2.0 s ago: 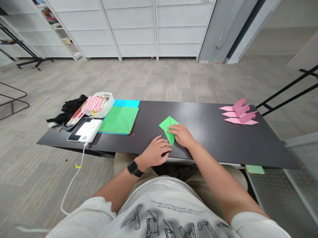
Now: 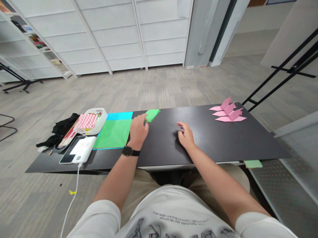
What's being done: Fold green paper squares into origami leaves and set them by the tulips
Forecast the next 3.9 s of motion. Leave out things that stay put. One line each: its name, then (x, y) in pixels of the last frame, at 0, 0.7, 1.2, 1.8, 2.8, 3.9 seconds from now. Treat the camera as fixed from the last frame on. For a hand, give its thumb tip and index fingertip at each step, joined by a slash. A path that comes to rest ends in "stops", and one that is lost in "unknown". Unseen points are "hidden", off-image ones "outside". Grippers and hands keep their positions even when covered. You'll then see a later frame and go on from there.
folded green origami paper: (152, 115) (159, 133) (159, 133) (162, 134) (163, 132) (165, 133)
left hand: (146, 123)/(148, 116) (157, 142)/(160, 141) (160, 140)/(161, 136) (157, 141)/(163, 140) (161, 142)/(162, 143) (163, 146)/(163, 146)
right hand: (181, 132)/(176, 124) (172, 140)/(165, 136) (173, 139)/(164, 136) (175, 137)/(167, 133) (170, 138)/(167, 137) (171, 135)/(171, 135)

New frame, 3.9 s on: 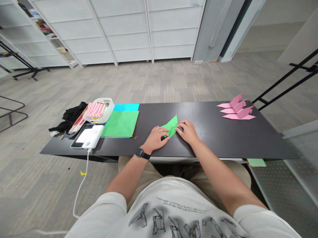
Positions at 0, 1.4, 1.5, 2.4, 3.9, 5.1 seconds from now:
left hand: (168, 138)/(168, 139) (169, 137)/(173, 133) (169, 137)/(172, 133) (169, 137)/(172, 134) (158, 131)/(163, 128) (165, 130)/(164, 128)
right hand: (176, 128)/(177, 128) (175, 129)/(174, 128) (175, 129)/(174, 128) (173, 141)/(173, 127) (177, 128)/(172, 128) (174, 134)/(170, 134)

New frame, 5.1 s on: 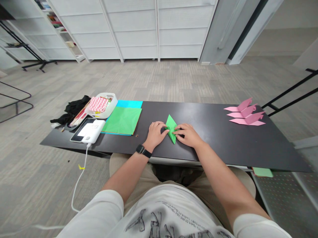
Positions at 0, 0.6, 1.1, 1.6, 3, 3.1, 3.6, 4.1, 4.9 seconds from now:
left hand: (167, 131)/(167, 128) (168, 131)/(165, 128) (169, 132)/(168, 129) (170, 134)/(169, 128) (173, 138)/(173, 132) (173, 139)/(173, 132) (173, 139)/(174, 131) (174, 139)/(176, 135) (174, 139)/(177, 136)
right hand: (176, 135)/(172, 135) (174, 135)/(171, 132) (174, 132)/(172, 129) (174, 132)/(172, 128) (174, 132)/(172, 127) (174, 132)/(171, 127) (177, 129)/(173, 124) (180, 128)/(178, 125) (180, 131)/(177, 130)

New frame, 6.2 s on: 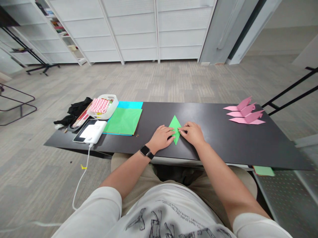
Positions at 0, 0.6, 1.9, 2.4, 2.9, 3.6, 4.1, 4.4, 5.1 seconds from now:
left hand: (174, 138)/(176, 134) (175, 139)/(176, 132) (175, 137)/(175, 126) (170, 134)/(171, 130) (173, 138)/(174, 135) (173, 136)/(174, 137) (169, 129)/(170, 131) (170, 130)/(170, 131) (165, 132)/(169, 129)

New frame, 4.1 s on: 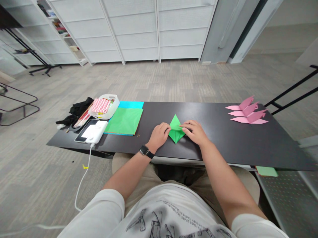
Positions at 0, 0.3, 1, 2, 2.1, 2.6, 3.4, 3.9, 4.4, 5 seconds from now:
left hand: (170, 129)/(171, 130) (171, 130)/(171, 131) (167, 131)/(170, 129) (174, 135)/(178, 130) (173, 133)/(177, 128) (169, 128)/(171, 125) (179, 141)/(176, 136) (178, 140)/(174, 134) (172, 134)/(172, 134) (172, 139)/(173, 138)
right hand: (182, 128)/(179, 127) (182, 131)/(177, 129) (183, 130)/(177, 129) (184, 129)/(179, 130) (184, 129)/(179, 127) (186, 128)/(182, 129) (190, 124)/(186, 122) (185, 128)/(185, 123) (190, 126)/(190, 116) (181, 129)/(182, 121)

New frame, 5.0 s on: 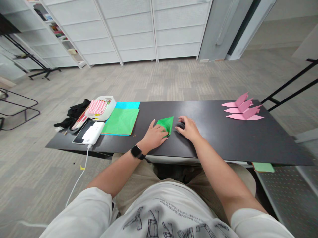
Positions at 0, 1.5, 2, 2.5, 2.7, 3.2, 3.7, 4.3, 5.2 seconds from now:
folded green origami paper: (165, 126) (168, 121) (168, 122) (169, 122) (169, 122) (169, 121) (169, 122) (171, 121) (170, 119)
left hand: (167, 138)/(168, 137) (168, 128)/(170, 129) (168, 130)/(170, 131) (169, 131)/(170, 132) (169, 131)/(170, 132) (170, 132)/(172, 131) (163, 125)/(162, 124) (161, 126)/(162, 127) (170, 132)/(173, 129)
right hand: (177, 128)/(177, 120) (174, 132)/(170, 132) (174, 132)/(170, 132) (179, 129)/(176, 128) (182, 126)/(180, 126) (184, 123)/(181, 122) (177, 130)/(173, 129) (179, 128)/(176, 127) (176, 130)/(173, 126)

